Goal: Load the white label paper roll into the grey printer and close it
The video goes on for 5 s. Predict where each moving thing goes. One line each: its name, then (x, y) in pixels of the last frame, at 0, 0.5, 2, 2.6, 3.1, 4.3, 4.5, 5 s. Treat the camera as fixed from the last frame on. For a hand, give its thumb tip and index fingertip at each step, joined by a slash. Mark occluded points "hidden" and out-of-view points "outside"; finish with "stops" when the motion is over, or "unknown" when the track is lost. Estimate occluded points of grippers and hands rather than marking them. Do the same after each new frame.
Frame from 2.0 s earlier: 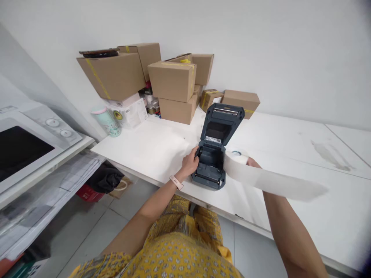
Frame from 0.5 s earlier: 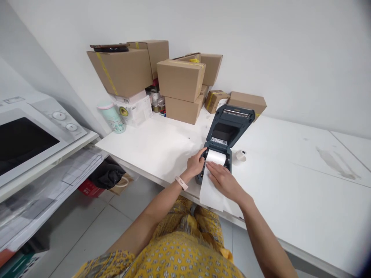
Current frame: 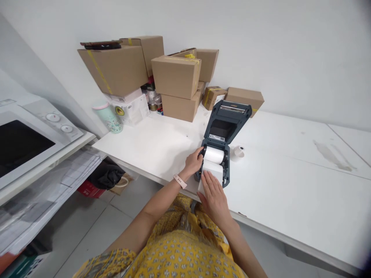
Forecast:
grey label printer: (219, 147) (218, 146) (218, 147) (215, 159) stops
left hand: (201, 155)/(203, 147) (221, 175)/(225, 171) (208, 195)/(212, 187) (198, 172)/(197, 164) (211, 167)/(207, 169) (200, 179)/(197, 175) (210, 192)/(208, 195) (213, 191)/(211, 193)
right hand: (201, 190)/(201, 175) (200, 191)/(200, 178) (258, 107)/(242, 109) (224, 178)/(220, 170) (224, 169)/(219, 168) (232, 173)/(231, 161) (233, 175)/(224, 164) (231, 174)/(220, 166)

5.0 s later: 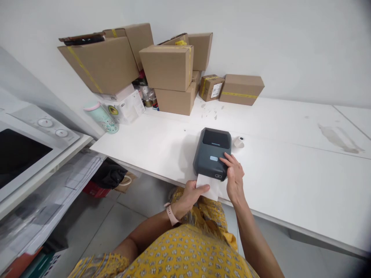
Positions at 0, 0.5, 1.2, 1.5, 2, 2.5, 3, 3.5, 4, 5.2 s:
grey label printer: (213, 154) (213, 151) (214, 154) (216, 152) (216, 139) stops
large white label roll: (213, 149) (213, 149) (213, 149) (213, 149) (213, 149) (211, 147) (212, 148) (253, 161) (246, 161) (246, 161)
small white paper roll: (239, 142) (239, 142) (239, 142) (239, 142) (239, 142) (239, 142) (239, 142) (239, 142) (239, 142) (213, 152)
left hand: (212, 186)/(211, 187) (193, 169)/(190, 161) (197, 166)/(195, 155) (195, 157)/(197, 146) (200, 158)/(198, 149) (201, 151)/(199, 148) (199, 152)/(199, 153) (199, 152)/(199, 153) (200, 151)/(200, 152) (200, 151)/(201, 149)
right hand: (230, 168)/(219, 159) (213, 167)/(211, 160) (231, 175)/(234, 161) (236, 167)/(238, 151) (243, 101)/(250, 89) (213, 146)/(212, 134) (213, 155)/(205, 136) (248, 165)/(251, 151) (254, 148)/(255, 145) (210, 156)/(209, 154)

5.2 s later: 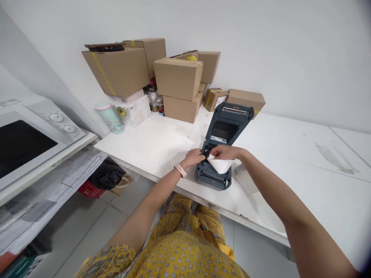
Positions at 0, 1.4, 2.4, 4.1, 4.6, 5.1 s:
grey label printer: (220, 146) (221, 147) (222, 146) hidden (220, 146) (220, 154)
small white paper roll: (216, 160) (212, 168) (212, 165) (214, 162) stops
left hand: (204, 158)/(204, 156) (211, 161)/(211, 159) (214, 173)/(211, 157) unknown
right hand: (213, 163)/(212, 162) (210, 173)/(210, 166) (211, 178)/(209, 164) (221, 168)/(215, 163) (234, 118)/(247, 101) (242, 135)/(238, 129)

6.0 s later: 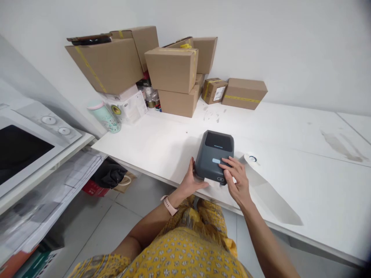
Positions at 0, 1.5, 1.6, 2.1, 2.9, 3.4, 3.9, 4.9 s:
grey label printer: (214, 157) (215, 157) (216, 157) (215, 155) (217, 153) (219, 140) stops
small white paper roll: (213, 155) (213, 155) (213, 155) (213, 155) (213, 155) (213, 155) (213, 154) (256, 144)
left hand: (210, 184)/(191, 157) (214, 180)/(214, 188) (213, 180)/(213, 189) (211, 181)/(210, 190) (196, 145)/(198, 141) (204, 156)/(201, 147) (206, 154)/(203, 144) (201, 152)/(203, 143)
right hand: (226, 172)/(219, 165) (229, 177)/(225, 163) (229, 177)/(225, 164) (218, 169)/(215, 162) (246, 145)/(253, 124) (249, 93)/(255, 89) (215, 154)/(213, 153) (252, 141)/(256, 138)

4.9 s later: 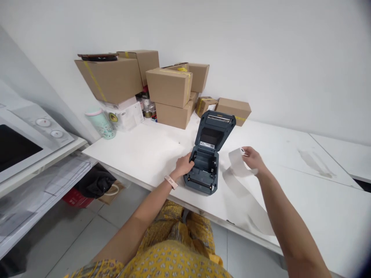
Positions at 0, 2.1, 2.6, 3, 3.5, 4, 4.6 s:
large white label roll: (237, 171) hidden (201, 161) stops
small white paper roll: (239, 156) hidden (225, 157) stops

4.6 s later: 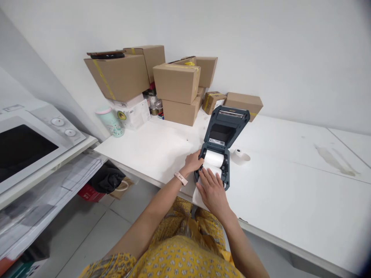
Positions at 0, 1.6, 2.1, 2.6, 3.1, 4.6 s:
grey label printer: (218, 148) (218, 148) (217, 150) (215, 163) stops
left hand: (201, 160)/(204, 153) (209, 169)/(204, 157) (210, 179)/(204, 163) (206, 184)/(194, 159) (209, 171)/(208, 171) (213, 200)/(212, 202)
right hand: (199, 184)/(197, 170) (209, 184)/(205, 174) (255, 106)/(245, 106) (230, 170)/(222, 161) (223, 174)/(221, 169) (231, 183)/(225, 171)

